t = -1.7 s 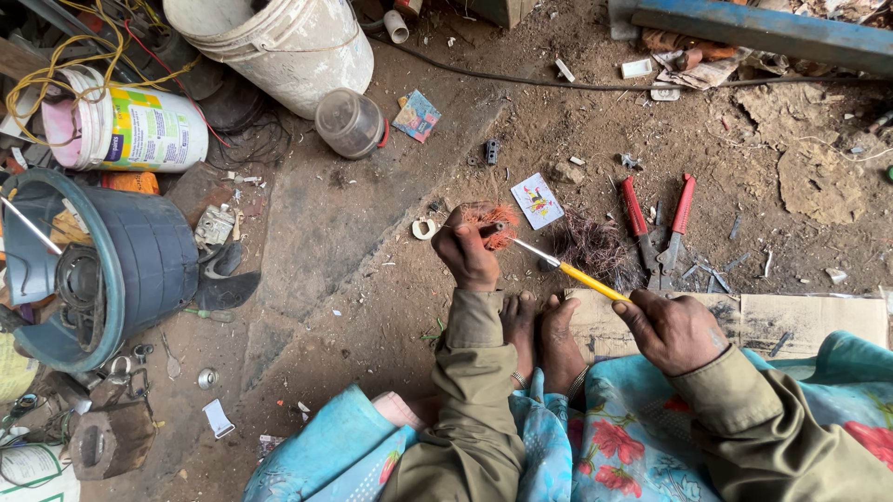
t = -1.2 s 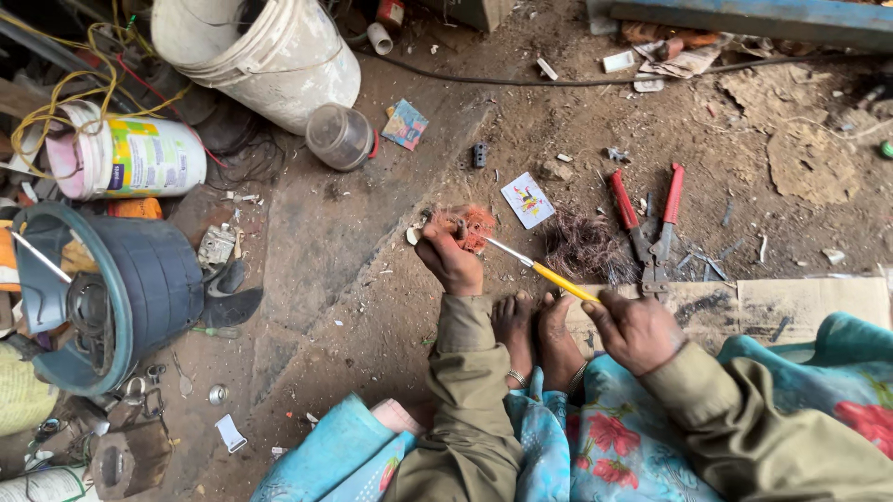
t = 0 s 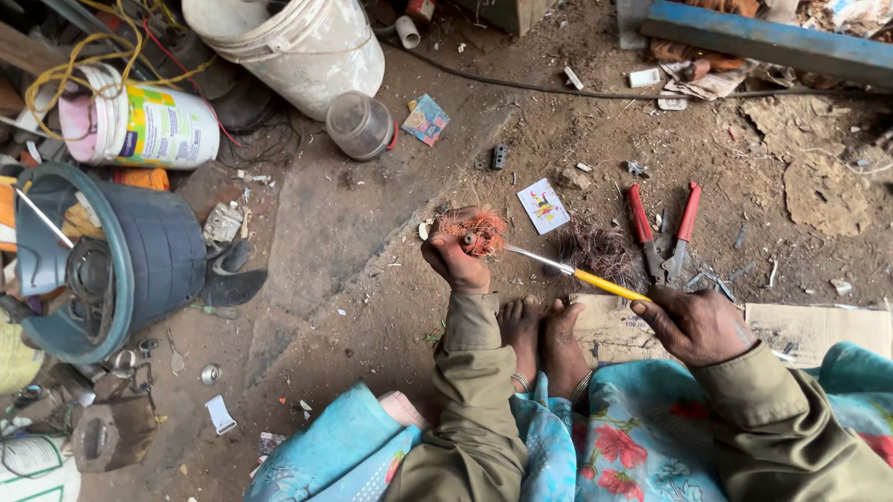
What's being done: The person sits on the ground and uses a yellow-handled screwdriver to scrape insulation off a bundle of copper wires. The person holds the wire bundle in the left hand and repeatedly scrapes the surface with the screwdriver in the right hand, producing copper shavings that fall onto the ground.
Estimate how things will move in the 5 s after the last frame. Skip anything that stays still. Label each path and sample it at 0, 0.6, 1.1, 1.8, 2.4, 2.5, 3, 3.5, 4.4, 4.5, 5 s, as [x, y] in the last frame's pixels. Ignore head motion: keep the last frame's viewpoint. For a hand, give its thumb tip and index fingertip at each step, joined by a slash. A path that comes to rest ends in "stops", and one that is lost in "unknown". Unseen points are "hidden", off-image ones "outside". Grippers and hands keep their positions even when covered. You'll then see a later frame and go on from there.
yellow-handled screwdriver: [608, 286] [600, 287] [608, 291] [590, 286] [562, 278] [572, 260] [595, 280] [585, 271] [608, 265] [615, 260] [633, 274]
copper wire bundle on a metal shaft: [473, 233] [485, 234] [495, 239] [497, 232] [524, 241] [546, 244] [494, 225] [525, 237] [518, 214] [528, 218] [497, 237]
left hand: [436, 240]/[468, 217] [451, 241]/[475, 209] [470, 235]/[487, 216] [469, 216]/[484, 233] [473, 220]/[527, 220] [492, 217]/[543, 229] [440, 217]/[490, 203] [480, 221]/[509, 238] [488, 209]/[510, 186] [504, 212]/[518, 189] [464, 205]/[489, 208]
right hand: [638, 307]/[650, 311] [633, 315]/[640, 317] [642, 314]/[657, 319] [621, 309]/[636, 313] [583, 306]/[579, 311] [592, 293]/[590, 306] [618, 302]/[635, 310] [609, 293]/[620, 326] [630, 297]/[643, 309] [636, 293]/[641, 304] [665, 300]/[674, 293]

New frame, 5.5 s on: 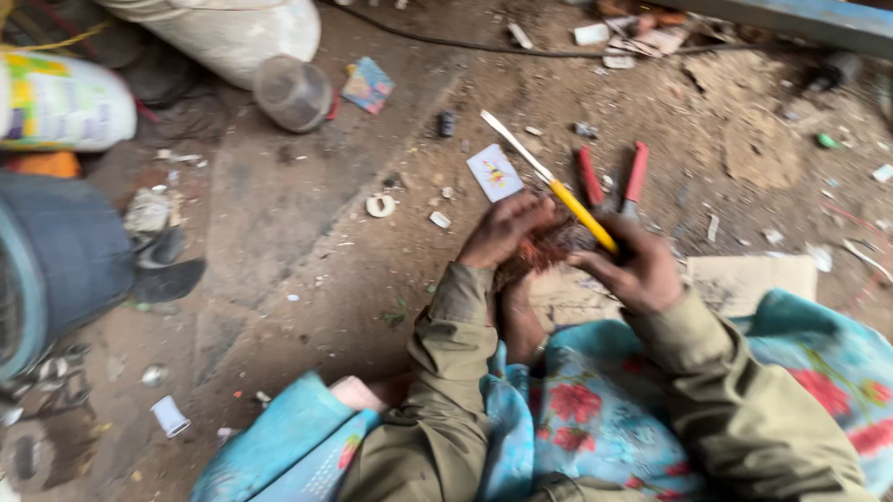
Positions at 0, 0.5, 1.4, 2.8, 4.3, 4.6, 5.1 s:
yellow-handled screwdriver: [583, 216] [696, 176] [563, 255] [563, 261] [520, 257] [539, 244] [504, 254]
copper wire bundle on a metal shaft: [539, 247] [587, 224] [447, 217] [458, 219] [431, 216] [446, 205] [495, 219]
left hand: [545, 204]/[552, 219] [565, 212]/[584, 206] [421, 203]/[443, 188] [420, 203]/[444, 189] [373, 200]/[416, 201] [398, 177]/[452, 201] [425, 184]/[474, 188]
right hand: [576, 258]/[592, 225] [623, 214]/[627, 214] [600, 276]/[602, 266] [604, 287]/[608, 271] [553, 276]/[552, 270] [574, 264]/[568, 262] [561, 273]/[552, 275]

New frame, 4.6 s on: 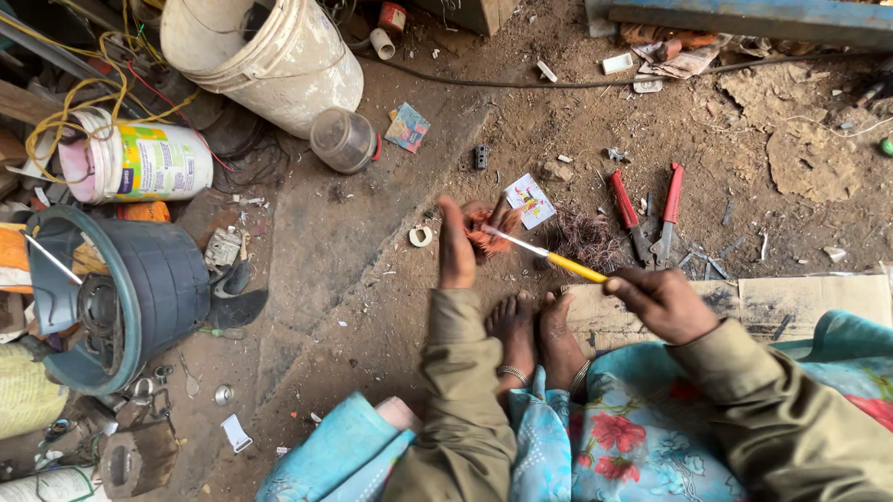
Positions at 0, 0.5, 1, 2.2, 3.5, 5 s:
yellow-handled screwdriver: [578, 269] [542, 278] [637, 279] [616, 285] [592, 277] [706, 195]
copper wire bundle on a metal shaft: [486, 231] [533, 244] [512, 255] [513, 263] [501, 246] [522, 234]
left hand: [441, 207]/[493, 227] [467, 212]/[513, 215] [484, 227]/[524, 229] [482, 233]/[528, 253] [437, 225]/[503, 224] [486, 216]/[522, 219]
right hand: [613, 289]/[608, 287] [597, 297]/[590, 299] [691, 297]/[684, 281] [658, 297]/[658, 296] [630, 293]/[633, 304] [720, 227]/[704, 264]

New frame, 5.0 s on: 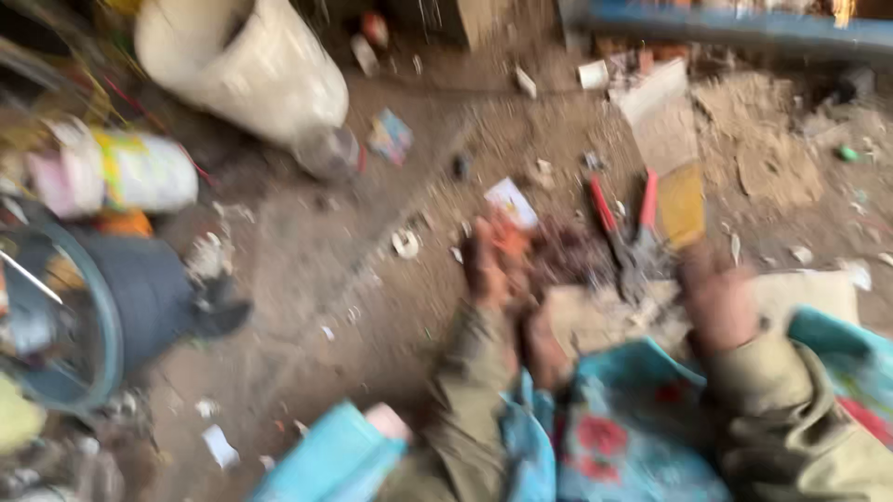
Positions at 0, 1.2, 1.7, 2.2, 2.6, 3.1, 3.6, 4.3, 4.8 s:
yellow-handled screwdriver: [681, 209] [573, 292] [574, 304] [539, 305] [551, 279] [560, 271] [588, 265] [566, 297] [561, 300]
copper wire bundle on a metal shaft: [508, 247] [464, 243] [455, 248] [448, 242] [499, 253] [510, 259] [488, 249] [461, 243] [467, 246]
left hand: [473, 230]/[508, 232] [441, 237]/[454, 234] [429, 248]/[445, 233] [405, 261]/[445, 235] [463, 243]/[488, 239] [459, 236]/[499, 249] [437, 238]/[491, 230] [410, 246]/[461, 224] [414, 234]/[458, 240]
right hand: [694, 240]/[681, 275] [610, 317]/[611, 296] [620, 341]/[615, 307] [561, 332]/[560, 316] [581, 303]/[585, 290] [591, 295]/[603, 301] [618, 291]/[623, 294] [591, 318]/[604, 318] [585, 322]/[600, 321]

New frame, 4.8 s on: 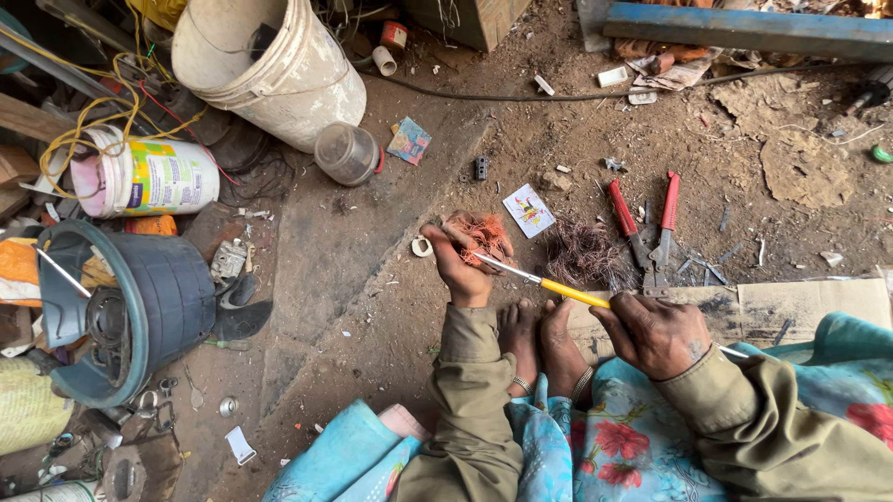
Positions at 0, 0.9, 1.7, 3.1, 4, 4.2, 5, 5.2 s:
yellow-handled screwdriver: [575, 294] [597, 286] [576, 299] [563, 290] [601, 284] [610, 285] [557, 292] [648, 241]
copper wire bundle on a metal shaft: [479, 240] [458, 244] [462, 244] [461, 250] [469, 258] [480, 261] [526, 255] [497, 250]
left hand: [425, 229]/[470, 234] [415, 243]/[451, 225] [446, 254]/[461, 226] [404, 251]/[443, 230] [431, 246]/[472, 230] [448, 245]/[489, 239] [480, 236]/[507, 227] [464, 236]/[499, 226]
right hand: [600, 316]/[616, 315] [634, 304]/[640, 285] [609, 328]/[611, 310] [589, 316]/[592, 303] [635, 301]/[640, 283] [649, 301]/[653, 284] [584, 313]/[583, 305] [655, 278]/[648, 280]

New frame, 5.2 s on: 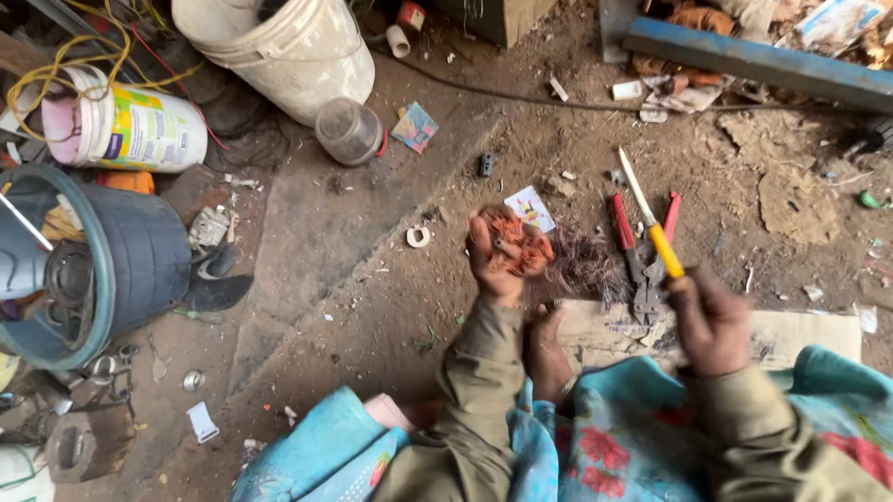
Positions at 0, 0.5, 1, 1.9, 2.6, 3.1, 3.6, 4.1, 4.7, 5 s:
yellow-handled screwdriver: [666, 251] [642, 298] [643, 300] [737, 235] [638, 292] [618, 316] [610, 303] [624, 311] [591, 294] [579, 290]
copper wire bundle on a metal shaft: [515, 244] [512, 255] [519, 254] [542, 252] [509, 249] [498, 249] [489, 240] [506, 250] [496, 232] [487, 231]
left hand: [483, 226]/[519, 220] [487, 240]/[519, 231] [497, 235]/[526, 236] [502, 236]/[542, 226] [473, 236]/[511, 222] [468, 236]/[498, 223] [443, 218]/[486, 212] [474, 231]/[506, 223] [460, 214]/[494, 211] [442, 218]/[477, 208]
right hand: [669, 289]/[660, 290] [677, 318]/[685, 304] [682, 322]/[698, 317] [727, 274]/[722, 287] [671, 316]/[678, 300] [650, 343]/[662, 334] [644, 333]/[653, 317] [659, 341]/[674, 337] [617, 327]/[628, 320] [602, 317]/[612, 315]

